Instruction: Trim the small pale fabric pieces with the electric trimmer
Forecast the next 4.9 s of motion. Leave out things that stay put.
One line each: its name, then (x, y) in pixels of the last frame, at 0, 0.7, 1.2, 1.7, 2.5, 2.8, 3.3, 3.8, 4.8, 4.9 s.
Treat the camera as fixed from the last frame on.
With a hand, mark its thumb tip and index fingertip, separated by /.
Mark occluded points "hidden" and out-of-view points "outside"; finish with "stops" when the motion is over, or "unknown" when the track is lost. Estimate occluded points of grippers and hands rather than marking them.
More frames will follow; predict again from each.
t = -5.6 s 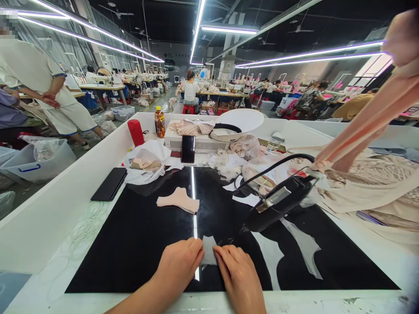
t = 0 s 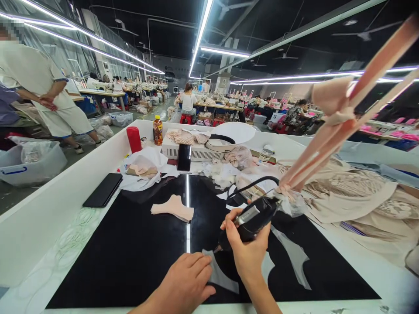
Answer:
black electric trimmer: (252, 220) (250, 222) (248, 222) (246, 221) (243, 221) (241, 220) (298, 255) stops
small pale sheer fabric piece: (216, 272) (216, 271) (216, 271) (215, 270) (213, 270) (214, 270) (214, 271) (216, 271) (207, 266) (206, 265)
left hand: (221, 292)/(212, 271) (218, 291)/(212, 272) (217, 288)/(212, 271) (218, 289)/(212, 271) (218, 289)/(212, 272) (218, 287)/(212, 270) (214, 284)/(214, 272) (216, 285)/(216, 270) (233, 309)/(235, 284) (233, 309)/(236, 284)
right hand: (227, 216)/(245, 208) (226, 217)/(244, 210) (225, 217)/(243, 209) (223, 217)/(241, 207) (219, 217)/(238, 206) (219, 217)/(234, 210) (263, 245)/(286, 235) (263, 246)/(285, 237) (265, 243)/(284, 242) (264, 243)/(283, 240)

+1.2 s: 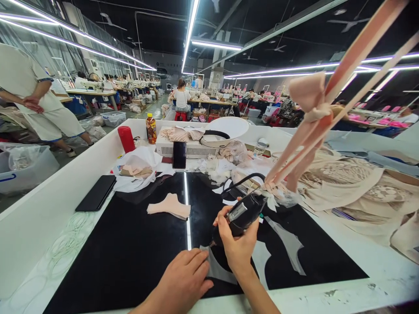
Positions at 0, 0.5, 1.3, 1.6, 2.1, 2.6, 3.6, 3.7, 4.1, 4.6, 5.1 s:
black electric trimmer: (243, 216) (240, 216) (238, 215) (236, 214) (291, 246) (291, 245) (290, 246) (289, 245) (298, 251) (295, 251) (245, 244)
small pale sheer fabric piece: (215, 266) (213, 265) (212, 265) (213, 265) (212, 266) (214, 266) (205, 261) (205, 261) (205, 260) (207, 261) (196, 267)
left hand: (215, 282)/(210, 266) (216, 283)/(211, 266) (217, 283)/(211, 267) (216, 281)/(210, 265) (212, 279)/(212, 267) (214, 280)/(214, 264) (232, 301)/(233, 276) (232, 301)/(234, 276) (232, 301)/(233, 277) (230, 298)/(232, 275) (174, 285)/(180, 272)
right hand: (220, 213)/(238, 203) (218, 213)/(236, 202) (214, 213)/(233, 201) (214, 213)/(228, 206) (257, 237)/(280, 226) (258, 238)/(279, 228) (260, 236)/(278, 233) (259, 236)/(276, 231) (262, 243)/(284, 231) (263, 244)/(282, 233) (216, 244)/(235, 225)

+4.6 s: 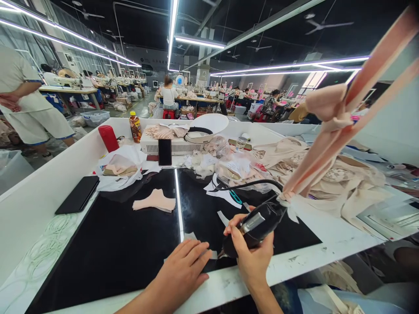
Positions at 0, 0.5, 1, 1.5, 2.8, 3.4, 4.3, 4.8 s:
black electric trimmer: (258, 225) (217, 224) (197, 223) (197, 223) (221, 209) (217, 209) (208, 223) (204, 228)
small pale sheer fabric piece: (191, 247) (181, 253) (175, 260) (172, 262) (190, 252) (188, 252) (182, 258) (176, 262)
left hand: (210, 274)/(213, 255) (161, 272)/(166, 259) (163, 270)/(168, 257) (156, 262)/(164, 253) (181, 268)/(192, 239) (178, 284)/(190, 240) (177, 291)/(194, 232) (178, 291)/(195, 235)
right hand: (233, 223)/(249, 212) (192, 226)/(210, 209) (174, 226)/(190, 210) (173, 228)/(191, 209) (199, 210)/(214, 198) (195, 211)/(211, 198) (186, 224)/(202, 208) (180, 231)/(196, 212)

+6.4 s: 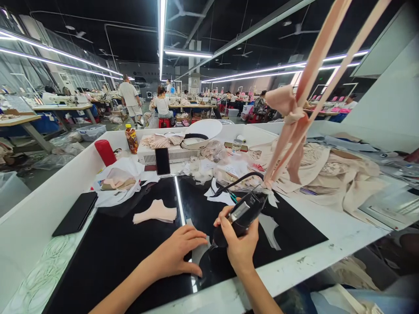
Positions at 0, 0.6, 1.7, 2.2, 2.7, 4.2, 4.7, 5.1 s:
black electric trimmer: (244, 215) (237, 214) (228, 226) (229, 234) (231, 234) (236, 227) stops
small pale sheer fabric piece: (199, 247) (198, 248) (197, 249) (196, 253) (198, 251) (201, 259) stops
left hand: (204, 281)/(210, 246) (203, 288)/(211, 248) (203, 291)/(212, 250) (202, 295)/(213, 250) (202, 266)/(208, 246) (200, 267)/(207, 263) (201, 282)/(209, 268) (200, 285)/(208, 269)
right hand: (221, 215)/(232, 214) (216, 215)/(225, 214) (207, 229)/(221, 212) (207, 236)/(223, 215) (210, 237)/(226, 219) (213, 230)/(226, 216) (214, 230)/(230, 212) (212, 232)/(227, 214)

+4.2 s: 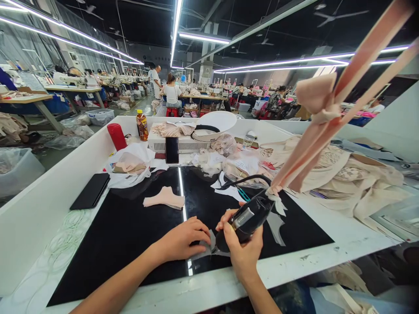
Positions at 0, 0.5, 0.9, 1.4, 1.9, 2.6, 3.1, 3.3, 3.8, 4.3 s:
black electric trimmer: (249, 219) (251, 218) (250, 219) (245, 225) (252, 222) (265, 220) (274, 221) (272, 221) (280, 223) (279, 220)
left hand: (206, 251)/(213, 249) (206, 264)/(215, 253) (205, 267)/(213, 254) (206, 280)/(216, 250) (206, 282)/(215, 254) (213, 276)/(223, 252) (212, 276)/(222, 252) (212, 276)/(222, 251) (213, 274)/(222, 252) (208, 244)/(216, 233)
right hand: (225, 219)/(239, 207) (226, 220)/(243, 204) (224, 221)/(240, 206) (219, 227)/(236, 209) (225, 225)/(244, 209) (241, 216)/(256, 207) (250, 216)/(268, 207) (249, 215)/(264, 208) (258, 215)/(276, 206) (257, 213)/(273, 206)

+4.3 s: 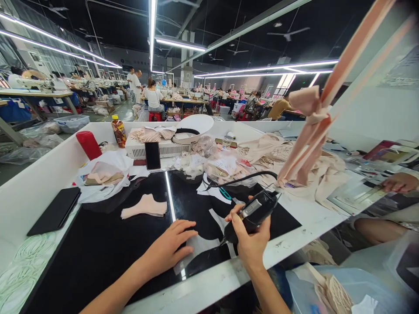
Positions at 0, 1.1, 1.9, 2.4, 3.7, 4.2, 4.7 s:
black electric trimmer: (254, 215) (223, 197) stops
small pale sheer fabric piece: (195, 247) (164, 235) (144, 204) (147, 205) stops
left hand: (192, 249)/(199, 236) (164, 229)/(163, 224) (143, 200)/(145, 193) (188, 246)/(193, 248) (217, 260)/(227, 259) (220, 257)/(229, 256) (227, 259)/(226, 256)
right hand: (232, 211)/(246, 202) (177, 231)/(175, 232) (150, 211)/(149, 210) (242, 259)/(236, 253) (241, 251)/(234, 250) (232, 203)/(233, 209) (224, 180)/(222, 182)

